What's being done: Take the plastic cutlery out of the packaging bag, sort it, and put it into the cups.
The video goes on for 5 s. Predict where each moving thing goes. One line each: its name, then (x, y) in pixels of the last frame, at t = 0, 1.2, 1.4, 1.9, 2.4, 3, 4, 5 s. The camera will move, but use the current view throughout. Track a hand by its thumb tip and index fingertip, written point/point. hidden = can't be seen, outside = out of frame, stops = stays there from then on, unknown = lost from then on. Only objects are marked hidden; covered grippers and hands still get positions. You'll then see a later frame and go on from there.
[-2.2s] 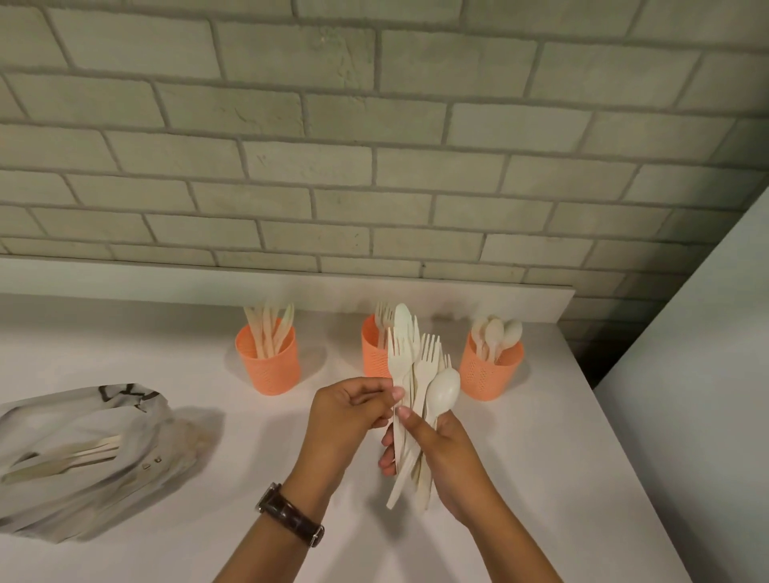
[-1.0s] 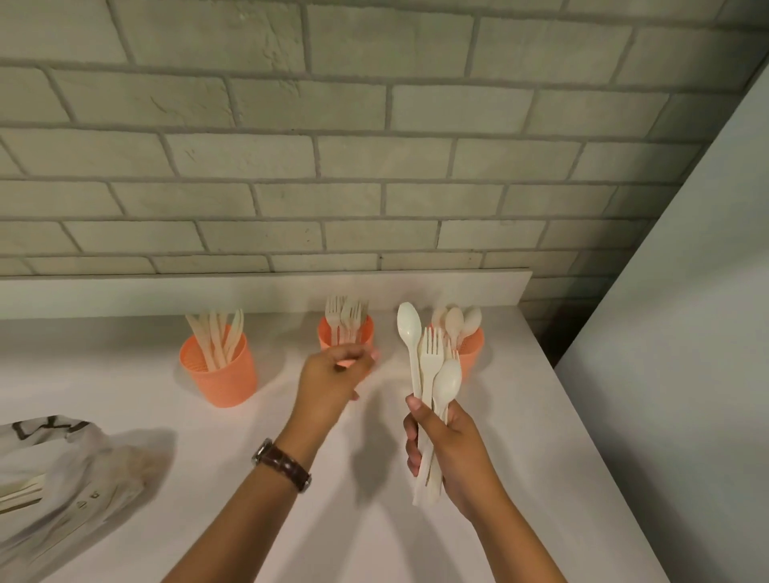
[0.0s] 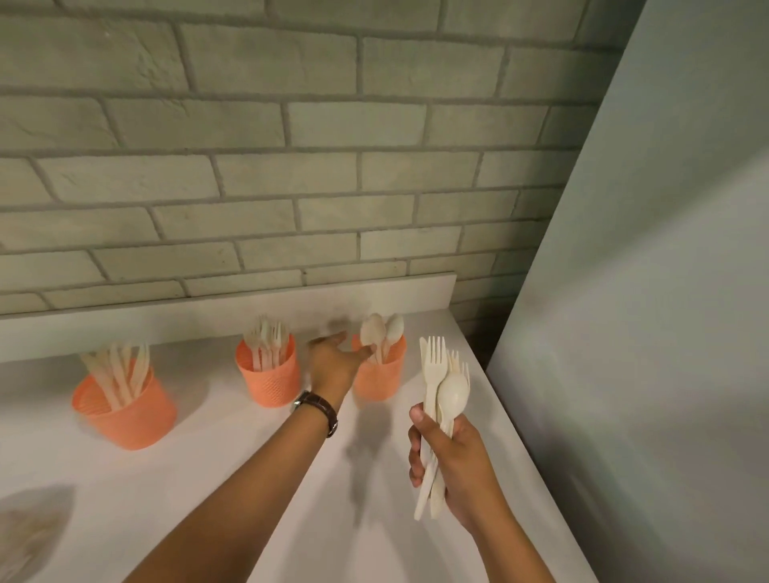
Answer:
bunch of plastic cutlery: (440, 421) (327, 421) (331, 418) (283, 438) (281, 442) (268, 433) (274, 440) (350, 406)
white plastic fork: (431, 397) (237, 328) (254, 345) hidden hidden hidden hidden hidden
pair of plastic knives: hidden (316, 398) (320, 393) (264, 417) (182, 413) (84, 383) (96, 390) (96, 390)
white plastic fork: hidden hidden hidden hidden (270, 430) (257, 415) (257, 421) (262, 349)
white plastic spoon: (443, 430) (336, 431) (339, 423) (295, 441) (288, 446) (275, 434) (276, 437) (337, 401)
left hand: (375, 343)/(350, 334) (241, 327)/(234, 329) (255, 351)/(232, 344) (267, 416)/(277, 419) (177, 398)/(183, 404) (85, 376)/(80, 383) (250, 431)/(259, 427) (260, 353)/(242, 350)
right hand: (408, 411)/(410, 418) (301, 416)/(307, 436) (301, 414)/(308, 426) (255, 432)/(251, 444) (255, 430)/(237, 452) (240, 439)/(234, 450) (257, 444)/(246, 441) (346, 423)/(328, 421)

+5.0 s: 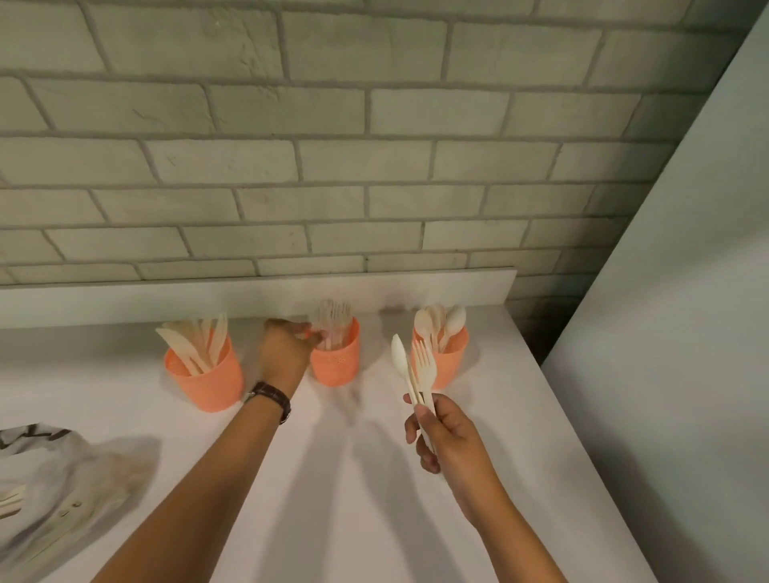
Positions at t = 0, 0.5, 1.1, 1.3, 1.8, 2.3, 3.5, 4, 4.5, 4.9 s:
bunch of plastic cutlery: (422, 391) (400, 397) (387, 397) (370, 396) (338, 391) (346, 408) hidden hidden hidden hidden
white plastic knife: hidden (395, 389) (379, 398) (360, 397) (309, 404) (175, 350) hidden hidden hidden hidden
white plastic spoon: (410, 385) (384, 389) (384, 392) (372, 391) (333, 386) (335, 402) (394, 335) (438, 335) hidden hidden
white plastic fork: (429, 397) (411, 400) (398, 406) (379, 405) (352, 387) (356, 415) (483, 404) (533, 365) (343, 328) hidden
left hand: (329, 333)/(311, 329) (367, 408)/(367, 407) (384, 413)/(381, 407) (369, 406)/(365, 397) (308, 404)/(301, 397) (168, 343)/(160, 341) (397, 336)/(392, 331) (436, 333)/(414, 316) (278, 392)/(291, 392) (98, 422)/(111, 420)
right hand: (417, 406)/(400, 403) (388, 414)/(390, 407) (371, 425)/(369, 417) (373, 421)/(354, 415) (341, 406)/(329, 395) (340, 423)/(326, 423) (478, 399)/(466, 396) (517, 369)/(508, 369) (353, 327)/(352, 332) (251, 407)/(250, 404)

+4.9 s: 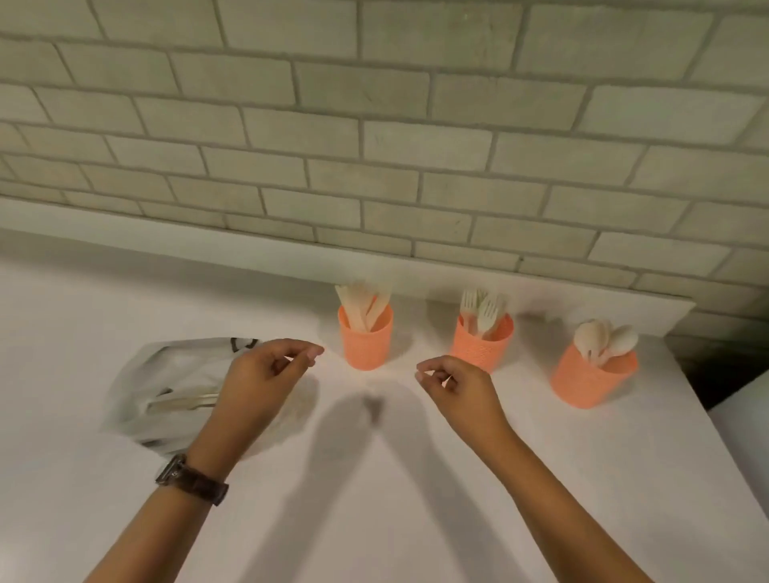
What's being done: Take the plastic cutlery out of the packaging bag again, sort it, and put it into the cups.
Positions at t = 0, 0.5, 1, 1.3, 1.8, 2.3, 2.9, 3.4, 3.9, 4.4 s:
plastic packaging bag: (186, 394) (186, 394) (190, 407) (205, 408) (226, 407) (240, 410) (271, 408) (266, 393) (224, 398) (224, 398)
bunch of plastic cutlery: hidden (188, 394) (197, 401) (205, 406) (191, 398) (223, 379) (230, 372) (247, 352) (378, 394) (580, 478)
white plastic spoon: hidden hidden hidden hidden hidden hidden hidden hidden (364, 389) (543, 456)
white plastic spoon: hidden hidden hidden hidden hidden hidden hidden hidden (389, 334) (567, 395)
white plastic fork: hidden hidden hidden hidden hidden hidden hidden hidden (369, 409) (564, 481)
left hand: (315, 349)/(325, 350) (145, 387)/(150, 374) (111, 372)/(145, 343) (118, 376)/(154, 347) (130, 365)/(159, 332) (125, 355)/(158, 325) (138, 362)/(169, 326) (126, 347)/(144, 319) (252, 349)/(257, 332) (540, 463)/(542, 457)
right hand: (418, 373)/(416, 370) (231, 397)/(223, 391) (229, 408)/(225, 391) (217, 414)/(224, 396) (196, 409)/(206, 388) (185, 399)/(200, 389) (186, 391)/(205, 378) (232, 369)/(239, 378) (353, 383)/(346, 394) (546, 455)/(523, 484)

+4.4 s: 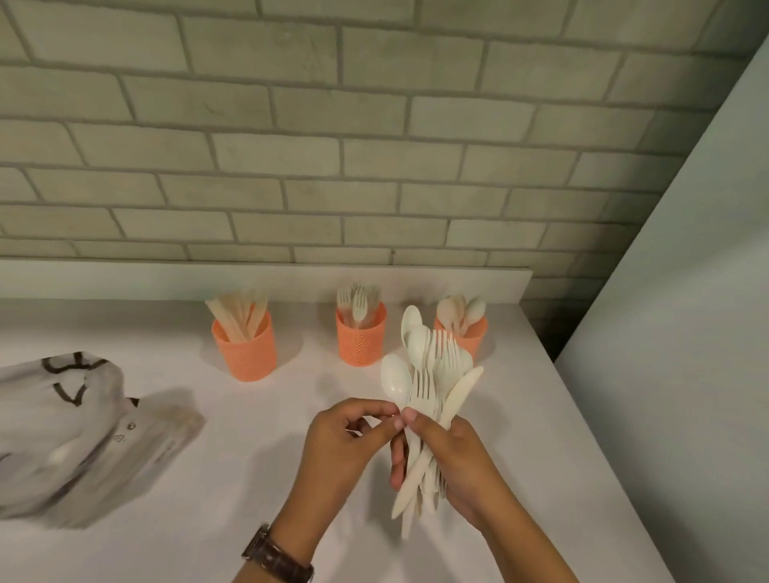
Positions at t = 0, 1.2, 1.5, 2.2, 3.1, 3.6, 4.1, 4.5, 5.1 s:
bunch of plastic cutlery: (429, 421) (535, 393) (496, 398) (526, 397) (437, 386) (373, 404) (429, 375) (442, 362) (410, 366)
white plastic spoon: (402, 411) (468, 312) hidden hidden hidden hidden hidden hidden hidden
white plastic spoon: (415, 355) (523, 345) (481, 344) (456, 284) hidden hidden hidden hidden hidden
white plastic fork: (418, 427) (521, 404) (486, 405) (515, 403) (427, 394) (365, 409) (318, 291) (357, 307) hidden
few plastic forks: hidden hidden hidden hidden hidden hidden (429, 350) (442, 336) (402, 343)
left hand: (400, 417)/(399, 411) (463, 315)/(459, 310) (469, 336)/(470, 331) (445, 277)/(445, 281) (413, 366)/(413, 357) (370, 409)/(352, 414) (317, 282)/(308, 291) (350, 309)/(334, 305) (411, 358)/(402, 344)
right hand: (401, 409)/(388, 439) (503, 385)/(499, 404) (463, 392)/(464, 406) (492, 391)/(485, 390) (408, 399)/(395, 399) (343, 445)/(332, 426) (393, 385)/(394, 391) (410, 372)/(407, 371) (381, 383)/(366, 356)

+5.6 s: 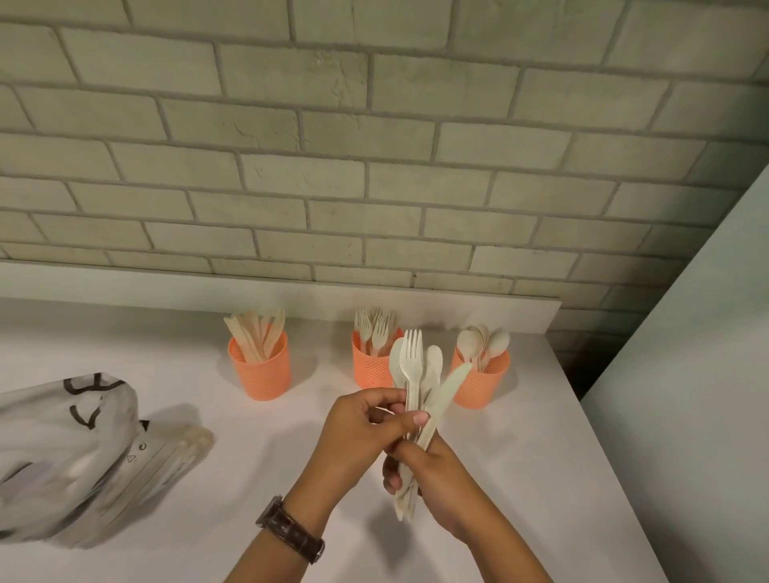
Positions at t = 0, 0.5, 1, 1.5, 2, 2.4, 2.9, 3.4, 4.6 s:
bunch of plastic cutlery: (416, 415) (415, 423) (437, 421) (450, 420) (445, 415) (401, 428) (407, 434) (449, 428) (577, 446)
few plastic forks: (412, 394) (404, 395) (357, 345) (352, 320) (389, 338) hidden hidden hidden hidden
few plastic spoons: hidden hidden (430, 398) (445, 399) (438, 392) (391, 407) (394, 403) (421, 402) (477, 325)
white plastic spoon: hidden hidden hidden hidden hidden (410, 419) (410, 424) (454, 420) (582, 450)
white plastic fork: hidden hidden hidden hidden hidden hidden hidden (436, 388) (572, 420)
left hand: (426, 413)/(418, 395) (408, 404)/(420, 393) (358, 343)/(367, 339) (353, 322)/(355, 337) (382, 387)/(382, 383) (405, 421)/(385, 413) (394, 412)/(391, 400) (429, 402)/(433, 394) (491, 327)/(486, 326)
right hand: (388, 446)/(372, 417) (397, 419)/(378, 420) (431, 408)/(406, 406) (448, 406)/(420, 405) (447, 398)/(411, 409) (387, 429)/(370, 430) (398, 420)/(379, 434) (443, 412)/(425, 412) (566, 438)/(563, 422)

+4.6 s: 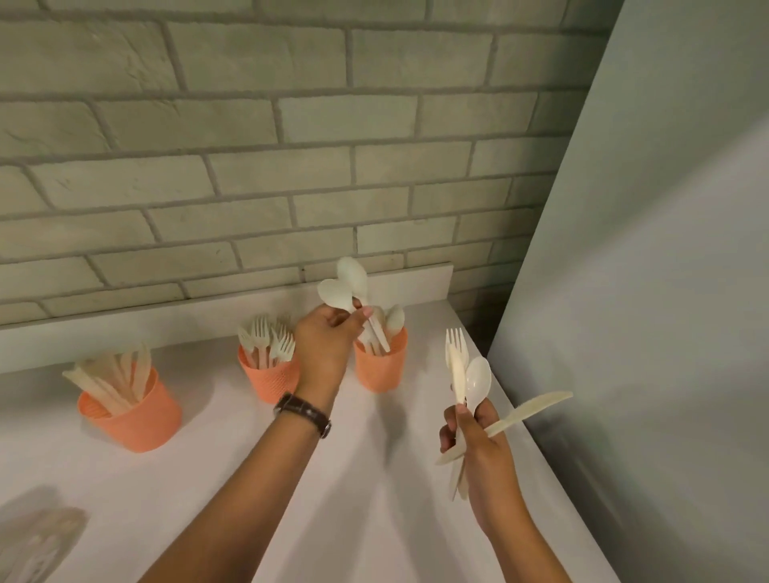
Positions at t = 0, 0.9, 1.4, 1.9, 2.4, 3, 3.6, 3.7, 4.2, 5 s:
bunch of plastic cutlery: (465, 409) (506, 415) (525, 461) (490, 442) (479, 407) (435, 397) (459, 406) (462, 406) (457, 405) (361, 421)
few plastic spoons: (363, 310) (370, 339) (370, 339) (370, 339) hidden hidden hidden hidden hidden hidden
white plastic spoon: hidden hidden hidden (411, 450) (382, 324) hidden hidden hidden hidden hidden
white plastic spoon: (470, 411) (512, 418) (531, 456) (497, 437) (484, 401) (432, 392) (379, 319) (372, 304) hidden hidden
white plastic fork: (458, 385) (499, 388) (506, 432) (473, 415) (464, 379) (454, 381) (445, 383) (446, 382) (439, 375) (193, 316)
left hand: (370, 311)/(364, 311) (403, 371)/(403, 349) (410, 391)/(414, 386) (403, 427)/(401, 431) (379, 334)/(388, 339) (444, 397)/(433, 390) (377, 321)/(381, 316) (371, 301)/(373, 297) (397, 353)/(399, 344) (189, 322)/(190, 315)
right hand: (455, 404)/(449, 389) (494, 407)/(489, 389) (517, 448)/(503, 453) (486, 431)/(472, 449) (476, 414)/(460, 412) (414, 411)/(417, 373) (453, 410)/(439, 390) (458, 414)/(444, 391) (455, 408)/(435, 385) (337, 423)/(322, 416)

